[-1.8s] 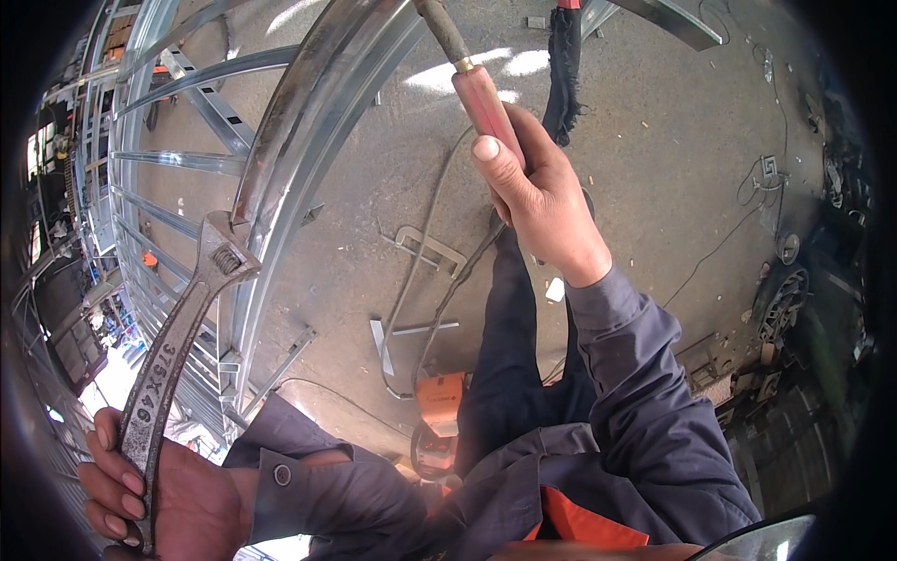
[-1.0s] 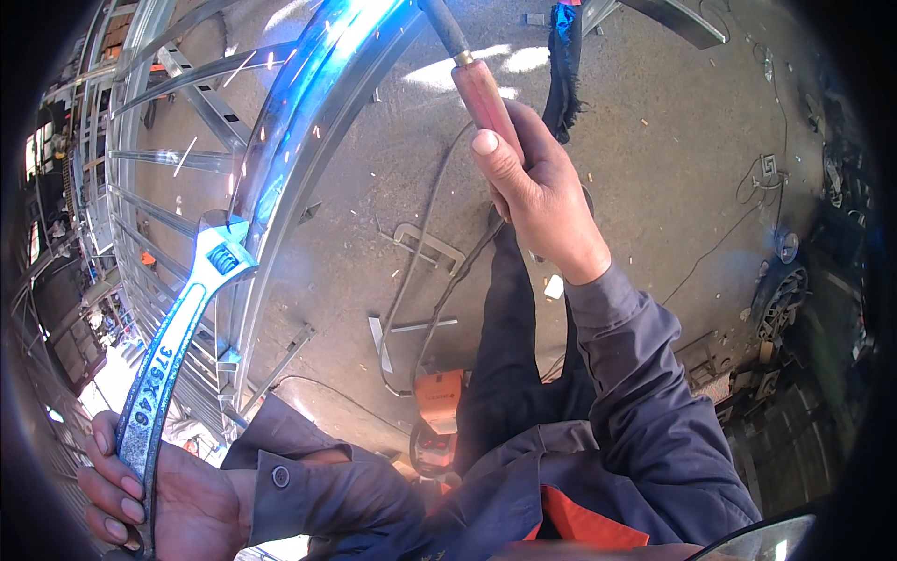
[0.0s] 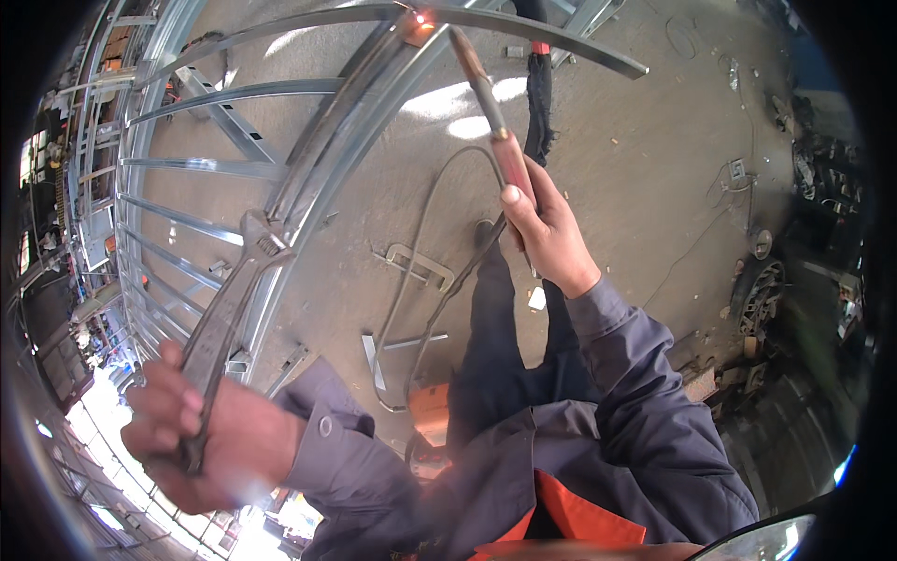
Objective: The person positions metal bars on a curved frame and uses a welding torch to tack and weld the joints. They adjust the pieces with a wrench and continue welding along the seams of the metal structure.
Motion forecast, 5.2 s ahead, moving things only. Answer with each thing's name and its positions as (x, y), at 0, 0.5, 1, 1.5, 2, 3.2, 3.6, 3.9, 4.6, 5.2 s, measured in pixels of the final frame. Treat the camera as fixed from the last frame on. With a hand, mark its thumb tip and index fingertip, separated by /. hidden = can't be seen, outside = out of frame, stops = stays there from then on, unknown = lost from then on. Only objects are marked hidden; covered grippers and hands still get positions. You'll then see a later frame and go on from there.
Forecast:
welding torch with red handle: (512, 165) (622, 268) (670, 262) (640, 256) (422, 355) (283, 445) (275, 438) (278, 442) (276, 438) (265, 436)
large adjustable steel wrench: (217, 330) (212, 317) (197, 296) (319, 520) (476, 500) (401, 500) (342, 520) (312, 505) (264, 478) (259, 462)
left hand: (155, 460)/(170, 443) (202, 340)/(174, 341) (118, 329)/(139, 304) (276, 547)/(286, 534) (485, 469)/(485, 464) (429, 485)/(436, 481) (359, 502)/(363, 499) (327, 492)/(331, 488) (283, 461)/(281, 459) (285, 449)/(284, 445)
right hand: (504, 193)/(509, 162) (617, 291)/(607, 241) (668, 286)/(648, 229) (648, 284)/(608, 257) (434, 382)/(423, 342) (285, 455)/(285, 436) (276, 449)/(279, 431) (278, 453)/(277, 431) (274, 451)/(277, 426) (266, 446)/(262, 424)

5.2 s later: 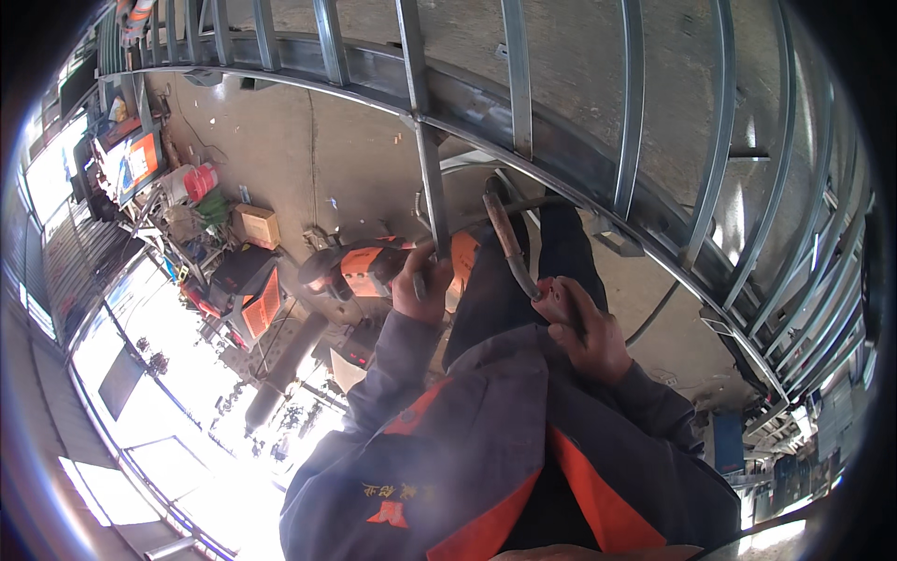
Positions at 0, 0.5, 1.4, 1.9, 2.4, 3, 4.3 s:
welding torch with red handle: (551, 297) (542, 292) (559, 346) (532, 347) (494, 259) (493, 252) (484, 246)
large adjustable steel wrench: (411, 275) (423, 270) (470, 150) (458, 79) stops
left hand: (446, 265)/(435, 245) (446, 261)/(438, 244) (448, 217)/(460, 202) (438, 278)/(439, 269) (494, 238)/(475, 204) (493, 224)/(469, 187) (482, 217)/(459, 186)
right hand: (552, 329)/(567, 276) (544, 317)/(564, 268) (544, 357)/(574, 331) (521, 359)/(543, 327) (497, 258)/(471, 240) (503, 244)/(470, 234) (490, 243)/(458, 226)

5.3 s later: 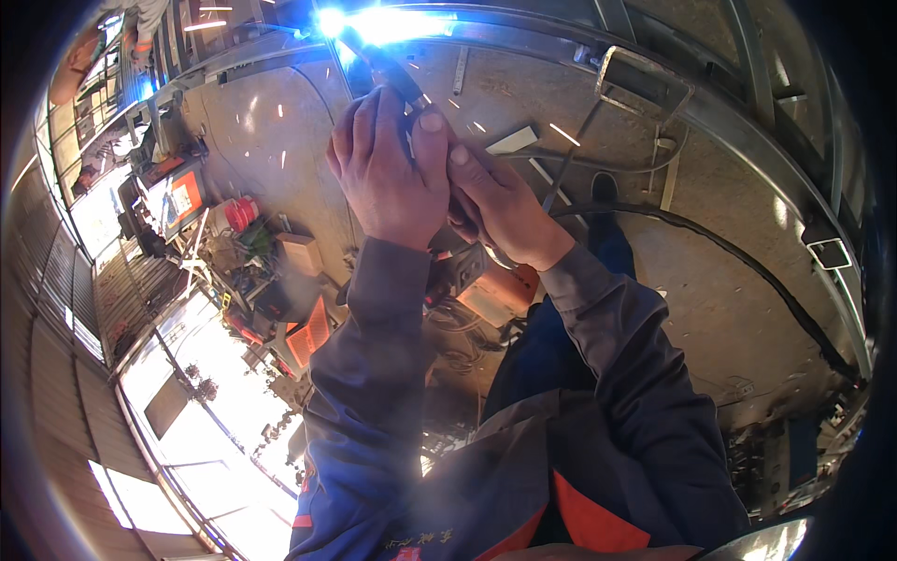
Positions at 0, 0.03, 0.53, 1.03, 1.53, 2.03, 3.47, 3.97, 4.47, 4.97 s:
welding torch with red handle: (448, 147) (449, 148) (450, 148) (449, 148) (450, 150) (449, 146) (454, 167) (517, 207) (528, 204) (487, 203)
left hand: (437, 118)/(394, 82) (437, 117)/(393, 81) (437, 118)/(395, 88) (437, 119)/(396, 85) (439, 120)/(398, 90) (438, 118)/(396, 87) (444, 116)/(408, 100) (469, 111)/(439, 90) unknown
right hand: (455, 144)/(420, 167) (455, 144)/(420, 169) (461, 144)/(421, 171) (460, 144)/(422, 171) (458, 147)/(420, 171) (457, 144)/(418, 169) (459, 162)/(444, 188) (505, 137)/(480, 170) (529, 161)/(502, 183) (492, 163)/(452, 196)

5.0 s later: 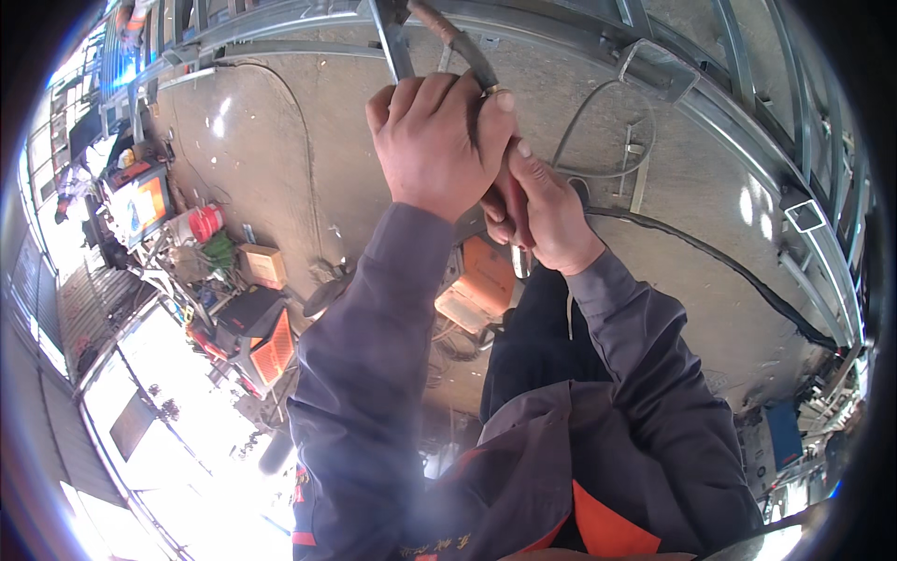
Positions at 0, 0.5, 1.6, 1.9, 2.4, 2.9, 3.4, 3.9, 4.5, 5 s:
welding torch with red handle: (512, 175) (481, 138) (474, 129) (473, 128) (474, 124) (475, 125) (474, 125) (477, 125) (558, 159) (808, 428)
left hand: (502, 98)/(479, 94) (469, 84)/(447, 72) (459, 92)/(436, 78) (463, 88)/(439, 78) (463, 86)/(440, 74) (463, 85)/(441, 75) (466, 85)/(445, 76) (466, 85)/(443, 77) (464, 81)/(455, 83) (481, 80)/(470, 80)
right hand: (521, 136)/(474, 169) (489, 116)/(446, 149) (480, 118)/(447, 149) (485, 116)/(449, 155) (486, 115)/(451, 154) (486, 114)/(449, 153) (484, 115)/(450, 156) (485, 116)/(448, 152) (584, 164)/(527, 145) (793, 502)/(750, 365)

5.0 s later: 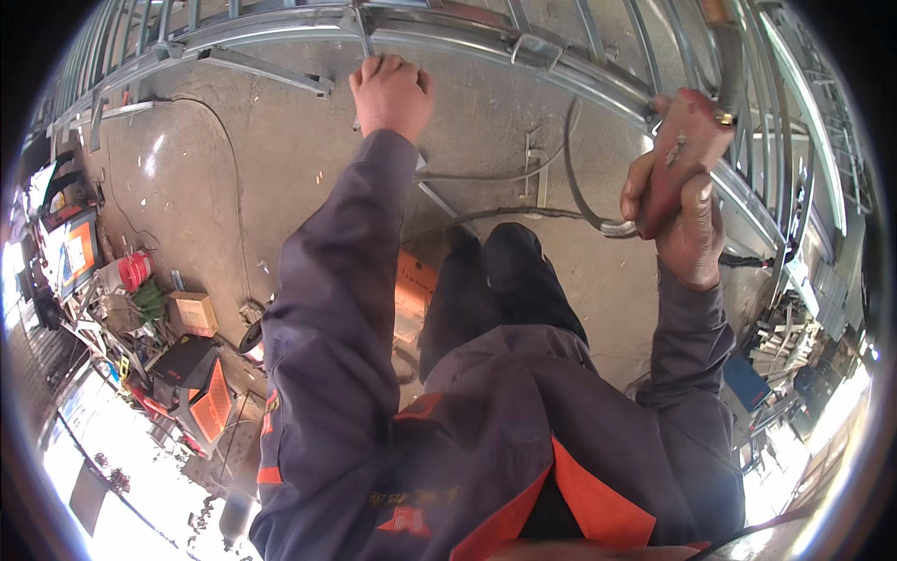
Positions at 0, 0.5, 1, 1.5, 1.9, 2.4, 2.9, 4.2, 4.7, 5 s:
welding torch with red handle: (687, 151) (580, 127) (499, 73) (386, 96) (151, 229) hidden hidden (207, 145) (261, 79) (272, 70)
left hand: (420, 73)/(410, 76) (425, 79)/(418, 83) (431, 83)/(423, 88) (410, 118)/(413, 101) (182, 239)/(200, 213) (161, 182)/(172, 170) (151, 186)/(153, 180) (183, 108)/(195, 95) (266, 69)/(291, 52) (269, 68)/(315, 39)
right hand: (712, 173)/(633, 161) (597, 135)/(570, 118) (506, 76)/(486, 72) (361, 113)/(390, 82) (144, 244)/(165, 193) unknown

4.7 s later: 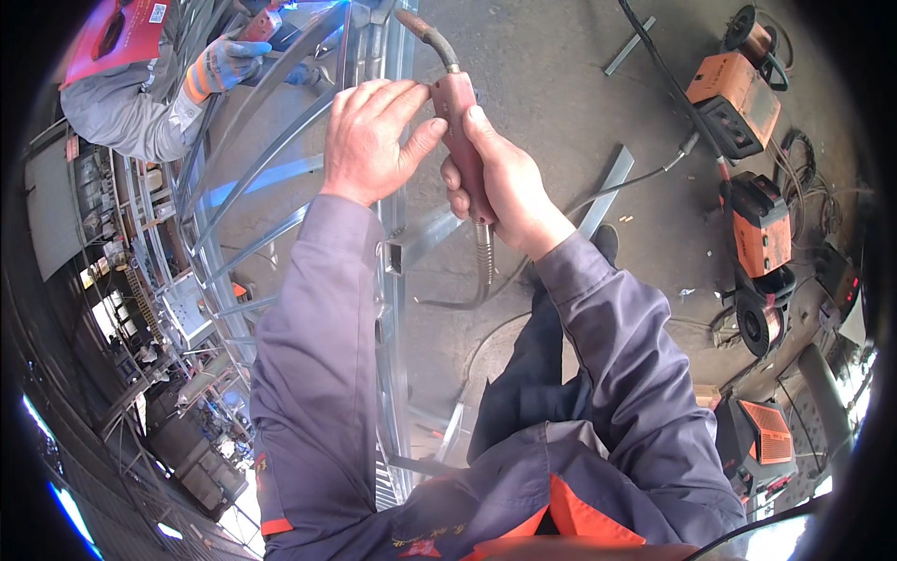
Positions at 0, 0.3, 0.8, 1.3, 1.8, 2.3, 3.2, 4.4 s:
welding torch with red handle: (460, 126) (446, 95) (438, 92) stops
left hand: (445, 125)/(424, 91) (442, 107)/(405, 51) (434, 107)/(407, 53) stops
right hand: (476, 106)/(446, 152) (462, 76)/(428, 124) (456, 76)/(425, 129) (454, 71)/(419, 123) (455, 73)/(420, 124) (455, 70)/(421, 125) (456, 72)/(417, 128) (455, 75)/(428, 129)

